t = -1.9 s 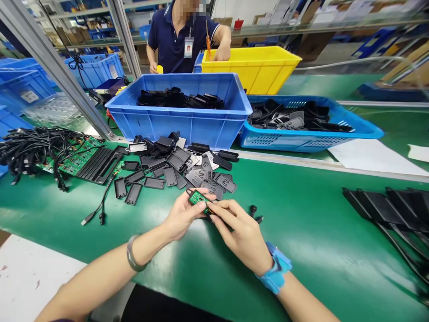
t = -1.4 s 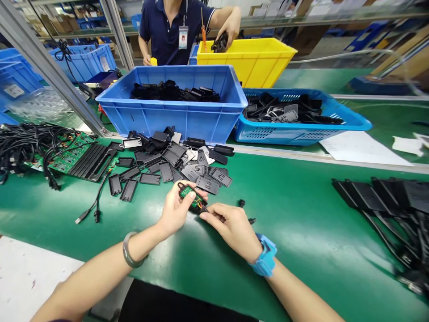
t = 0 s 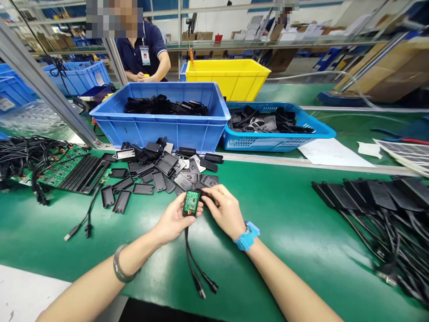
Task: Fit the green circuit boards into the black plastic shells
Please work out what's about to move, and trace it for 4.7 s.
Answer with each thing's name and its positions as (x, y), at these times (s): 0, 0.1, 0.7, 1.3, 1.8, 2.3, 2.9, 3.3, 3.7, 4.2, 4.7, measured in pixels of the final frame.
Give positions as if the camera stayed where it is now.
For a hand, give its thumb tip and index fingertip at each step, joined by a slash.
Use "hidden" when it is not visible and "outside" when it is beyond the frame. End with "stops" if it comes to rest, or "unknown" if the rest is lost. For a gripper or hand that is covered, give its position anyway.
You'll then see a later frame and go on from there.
black plastic shell base: (190, 212) (191, 212) (190, 208) (196, 208) (201, 206) (251, 181) (255, 189) stops
black plastic shell lid: (204, 192) (205, 195) (201, 199) (197, 205) (201, 203) (250, 180) (255, 188) stops
green circuit board with black cables: (96, 191) (96, 191) (96, 191) (96, 191) (96, 191) (96, 191) (88, 198) (161, 167) (215, 180) (194, 197) (193, 197)
black plastic shell base: hidden hidden hidden hidden hidden hidden hidden hidden (165, 164) (185, 196) (185, 196)
left hand: (201, 219)/(197, 198) (202, 216)/(196, 197) (205, 218)/(200, 202) (204, 221)/(202, 198) (209, 232)/(200, 191) (122, 188)/(127, 182) (89, 198)/(86, 193) (143, 197)/(141, 195) (159, 169)/(167, 159) (196, 207)/(194, 189) (191, 201)/(192, 184)
right hand: (205, 196)/(201, 190) (210, 194)/(207, 193) (206, 199)/(205, 184) (205, 197)/(201, 192) (196, 208)/(202, 184) (237, 187)/(240, 175) (208, 208)/(199, 202) (198, 219)/(187, 200) (225, 195)/(210, 193) (213, 208)/(206, 202) (210, 207)/(201, 199)

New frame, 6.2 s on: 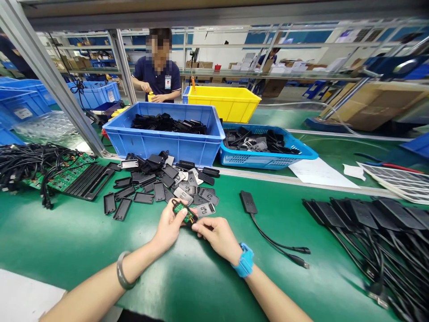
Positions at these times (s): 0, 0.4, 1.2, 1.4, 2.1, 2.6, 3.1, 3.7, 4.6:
black plastic shell base: (248, 203) (248, 203) (248, 203) (248, 203) (248, 203) (248, 203) (248, 203) (232, 201) (374, 206)
black plastic shell lid: (248, 202) (248, 202) (248, 202) (248, 202) (248, 202) (248, 202) (248, 202) (232, 200) (374, 205)
black plastic shell base: (186, 215) (187, 216) (188, 220) (190, 223) (194, 221) (194, 220) (196, 213) (246, 199) (405, 210)
black plastic shell lid: (204, 210) (204, 210) (214, 215) (206, 211) (195, 218) (195, 218) (197, 211) (248, 197) (418, 210)
left hand: (189, 208)/(186, 204) (189, 209)/(186, 203) (201, 226)/(195, 207) (204, 231)/(198, 216) (206, 240)/(205, 213) (202, 235)/(200, 204) (206, 241)/(202, 202) (205, 243)/(203, 209) (204, 245)/(207, 234)
right hand: (192, 225)/(196, 238) (190, 223)/(198, 237) (211, 216)/(210, 211) (210, 213)/(211, 197) (200, 215)/(202, 207) (203, 212)/(202, 208) (195, 219)/(199, 197) (226, 202)/(250, 191) (369, 211)/(373, 201)

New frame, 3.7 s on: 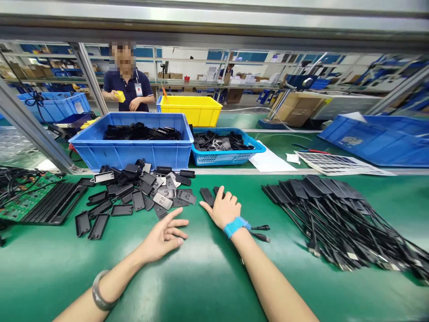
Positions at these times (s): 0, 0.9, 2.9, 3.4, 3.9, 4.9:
black plastic shell base: (208, 198) (303, 183) hidden hidden hidden hidden
black plastic shell lid: (208, 197) (304, 182) hidden hidden hidden hidden
black plastic shell base: (219, 193) (319, 182) hidden hidden hidden hidden
black plastic shell lid: (219, 191) (323, 181) hidden hidden hidden hidden
strip of green circuit boards with cables: (30, 199) (30, 199) (30, 199) (20, 196) outside (171, 231)
left hand: (185, 241)/(182, 209) (185, 244)/(189, 232) (74, 180)/(84, 172) (40, 169)/(39, 168) outside (136, 241)/(149, 236)
right hand: (203, 199)/(221, 186) (301, 187)/(302, 179) unknown

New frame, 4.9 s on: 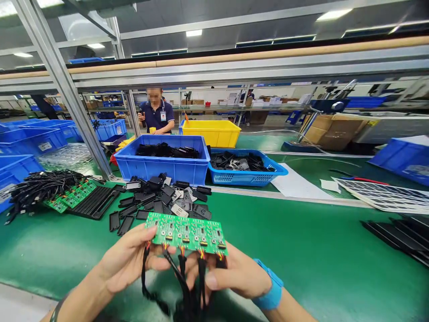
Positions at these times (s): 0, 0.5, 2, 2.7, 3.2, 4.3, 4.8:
strip of green circuit boards with cables: (186, 233) (192, 223) (200, 221) (200, 220) (197, 223) (200, 224) (197, 225)
left hand: (162, 227)/(170, 228) (183, 223)/(184, 213) (187, 231)/(191, 225) (188, 229)/(191, 223) (189, 226)/(191, 228) (195, 230)/(197, 236) (198, 229)/(197, 236)
right hand: (209, 286)/(181, 253) (207, 220)/(195, 226) (218, 215)/(205, 221) (216, 216)/(204, 221) (210, 218)/(199, 223) (203, 218)/(203, 224) (197, 223)/(196, 222)

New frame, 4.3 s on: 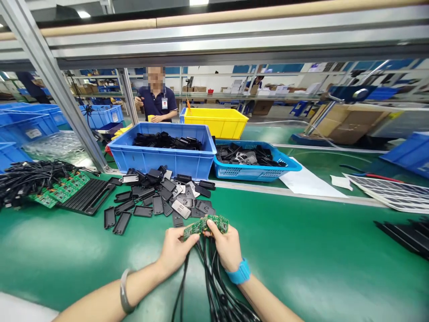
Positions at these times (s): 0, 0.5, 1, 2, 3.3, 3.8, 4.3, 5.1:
strip of green circuit boards with cables: (205, 226) (202, 228) (203, 226) (212, 222) (116, 198) (108, 201) stops
strip of green circuit boards with cables: (69, 187) (69, 187) (69, 187) (69, 187) (69, 187) (64, 181) (22, 138) (198, 224)
left hand: (199, 232)/(199, 237) (202, 231)/(200, 238) (199, 226)/(200, 223) (203, 233)/(201, 217) (117, 211)/(115, 192) (87, 173)/(94, 173) outside (192, 225)/(193, 220)
right hand: (207, 219)/(206, 224) (200, 224)/(198, 221) (208, 219)/(198, 217) (208, 217)/(205, 215) unknown

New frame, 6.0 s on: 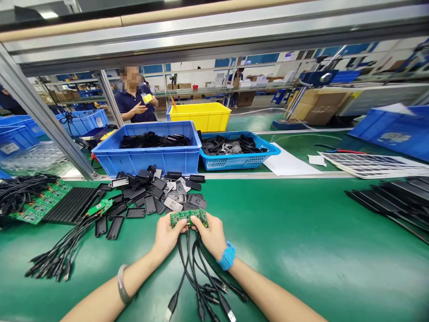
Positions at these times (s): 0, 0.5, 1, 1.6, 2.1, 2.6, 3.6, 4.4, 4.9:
strip of green circuit boards with cables: (188, 218) (190, 214) (200, 219) (165, 230) (95, 192) (94, 199) stops
green circuit board with black cables: hidden hidden hidden (214, 211) (203, 212) (211, 189) (179, 219) (178, 220) (177, 222)
black plastic shell base: hidden hidden hidden hidden hidden (130, 177) (173, 215) (179, 222) (179, 224)
left hand: (190, 219)/(186, 218) (188, 216)/(191, 214) (197, 227)/(194, 224) (178, 231)/(170, 219) (104, 201)/(98, 182) (131, 181)/(129, 170) (182, 220)/(183, 209) (180, 213)/(180, 212) (179, 214)/(178, 213)
right hand: (191, 215)/(193, 223) (193, 214)/(189, 208) (195, 217)/(195, 212) (212, 210)/(195, 202) (201, 224)/(199, 210) (219, 200)/(219, 194) (191, 231)/(186, 224) (188, 232)/(184, 227) (186, 233)/(189, 244)

